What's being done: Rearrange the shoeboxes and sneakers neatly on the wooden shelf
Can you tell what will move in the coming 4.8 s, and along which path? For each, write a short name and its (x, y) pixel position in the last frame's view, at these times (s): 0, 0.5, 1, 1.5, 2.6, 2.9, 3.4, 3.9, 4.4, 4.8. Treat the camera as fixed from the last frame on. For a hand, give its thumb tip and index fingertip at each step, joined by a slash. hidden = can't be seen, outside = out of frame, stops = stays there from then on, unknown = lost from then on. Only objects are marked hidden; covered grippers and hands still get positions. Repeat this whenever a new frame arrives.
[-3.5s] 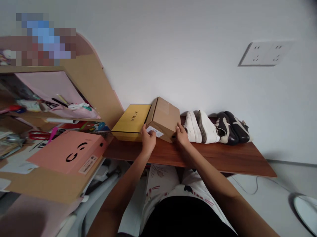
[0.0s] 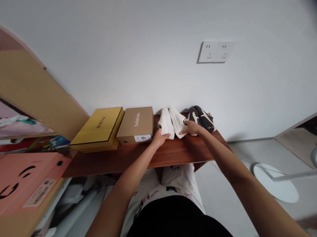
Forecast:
yellow shoebox: (99, 129) (99, 129) (99, 129) (99, 129) (99, 129) (99, 129) (99, 129) (100, 130) (94, 130) (90, 121)
brown cardboard shoebox: (136, 124) (136, 124) (136, 124) (136, 124) (136, 124) (136, 124) (136, 124) (137, 126) (137, 126) (141, 119)
left hand: (171, 136)/(166, 134) (171, 138)/(170, 133) (170, 137)/(170, 131) (186, 133)/(184, 127) (200, 133)/(200, 128) (200, 129)/(201, 126) (185, 129)/(186, 121) (89, 144)/(89, 149) (84, 141)/(78, 144) (97, 147)/(91, 146)
right hand: (181, 135)/(183, 129) (176, 136)/(178, 130) (174, 135)/(175, 130) (196, 125)/(197, 120) (207, 132)/(206, 126) (206, 132)/(205, 126) (193, 125)/(192, 120) (144, 134)/(143, 141) (140, 133)/(149, 136) (129, 138)/(133, 126)

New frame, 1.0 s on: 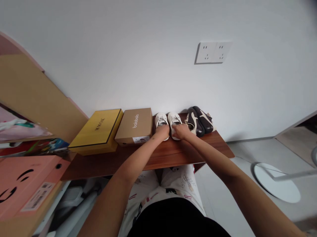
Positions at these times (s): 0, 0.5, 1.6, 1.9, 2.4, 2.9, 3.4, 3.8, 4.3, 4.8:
yellow shoebox: (98, 131) (98, 131) (98, 131) (98, 131) (98, 131) (97, 132) (91, 132) (87, 123) (98, 132) (99, 132)
brown cardboard shoebox: (135, 126) (135, 126) (135, 126) (135, 126) (135, 126) (136, 126) (136, 127) (139, 120) (140, 126) (138, 126)
left hand: (169, 137)/(169, 131) (185, 133)/(183, 127) (199, 133)/(199, 128) (199, 129)/(200, 126) (183, 130)/(184, 121) (87, 146)/(88, 151) (82, 143)/(77, 146) (95, 149)/(89, 147) (104, 155)/(106, 153) (107, 153)/(105, 152)
right hand: (173, 136)/(174, 130) (195, 125)/(196, 121) (206, 132)/(205, 126) (205, 132)/(204, 126) (191, 125)/(191, 121) (143, 135)/(142, 142) (138, 134)/(148, 137) (127, 139)/(132, 127) (131, 145)/(128, 141) (129, 148)/(128, 141)

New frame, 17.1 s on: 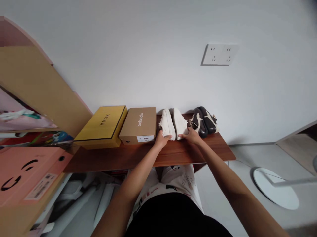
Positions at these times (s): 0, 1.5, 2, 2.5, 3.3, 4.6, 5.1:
yellow shoebox: (102, 126) (102, 126) (102, 126) (102, 126) (102, 126) (73, 114) (99, 127)
brown cardboard shoebox: (139, 125) (139, 125) (139, 125) (139, 125) (139, 125) (140, 115) (145, 123)
left hand: (171, 136)/(166, 132) (190, 136)/(187, 126) (206, 135)/(202, 130) unknown
right hand: (179, 136)/(185, 130) (203, 124)/(205, 120) (210, 130)/(214, 128) (207, 133)/(208, 129) (182, 131)/(182, 129) (136, 130)/(155, 125) (131, 139)/(131, 131)

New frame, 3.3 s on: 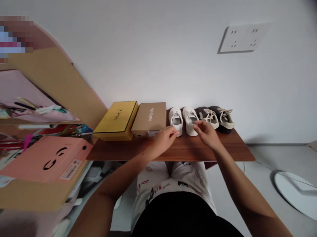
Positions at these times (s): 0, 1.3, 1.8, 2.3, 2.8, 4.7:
yellow shoebox: (117, 120) (91, 109) (113, 121) (118, 120) stops
brown cardboard shoebox: (150, 119) (151, 110) (155, 118) stops
left hand: (178, 134)/(177, 135) (105, 133)/(94, 134) (116, 143)/(118, 140) (124, 142)/(122, 141) (152, 139)/(151, 132) (212, 121)/(209, 117)
right hand: (194, 127)/(194, 125) (147, 125)/(165, 120) (142, 133)/(142, 125) (145, 137)/(143, 133) (169, 134)/(171, 126) (238, 122)/(236, 121)

